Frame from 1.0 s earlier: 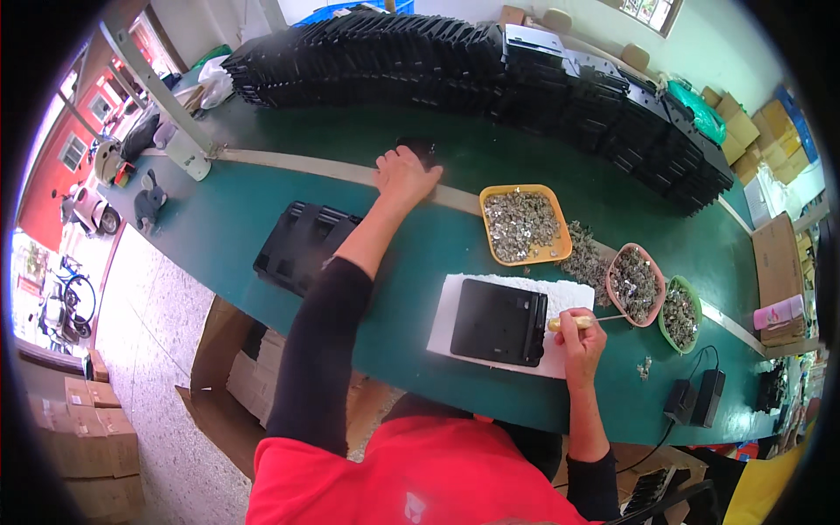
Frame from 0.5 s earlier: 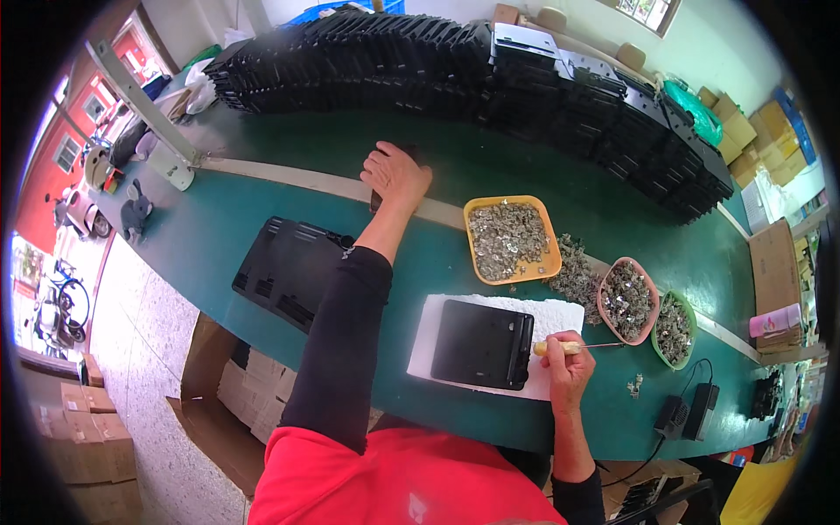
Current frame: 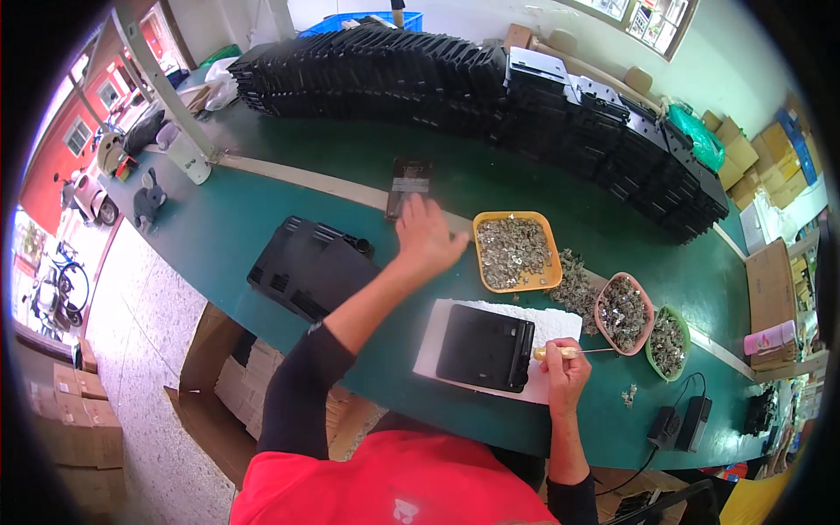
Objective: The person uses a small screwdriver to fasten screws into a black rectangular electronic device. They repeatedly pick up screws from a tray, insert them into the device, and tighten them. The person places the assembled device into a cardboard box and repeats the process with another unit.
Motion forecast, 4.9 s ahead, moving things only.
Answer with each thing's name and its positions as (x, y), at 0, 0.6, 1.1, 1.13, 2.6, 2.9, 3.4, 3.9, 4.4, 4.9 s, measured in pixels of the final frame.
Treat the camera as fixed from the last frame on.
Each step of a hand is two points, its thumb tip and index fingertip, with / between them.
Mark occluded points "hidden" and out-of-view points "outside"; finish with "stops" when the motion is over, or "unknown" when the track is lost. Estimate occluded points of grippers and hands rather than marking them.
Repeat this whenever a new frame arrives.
small yellow-handled screwdriver: (571, 352) (570, 348) (569, 347) (573, 349) (543, 324) (542, 322) (544, 323) (558, 321) (570, 320) (574, 318)
left hand: (457, 237)/(424, 199) (509, 378)/(504, 332) (509, 387)/(504, 334) (510, 388)/(506, 334) (491, 361)/(489, 321) (490, 360)/(489, 319) (492, 363)/(490, 321) (501, 380)/(499, 334) (525, 371)/(512, 319) (527, 369)/(512, 319)
right hand: (550, 345)/(546, 349) (549, 340)/(546, 345) (551, 341)/(549, 345) (554, 342)/(551, 345) (525, 328)/(528, 335) (523, 328)/(528, 334) (524, 329)/(530, 334) (529, 338)/(531, 342) (560, 313)/(556, 317) (560, 313)/(558, 315)

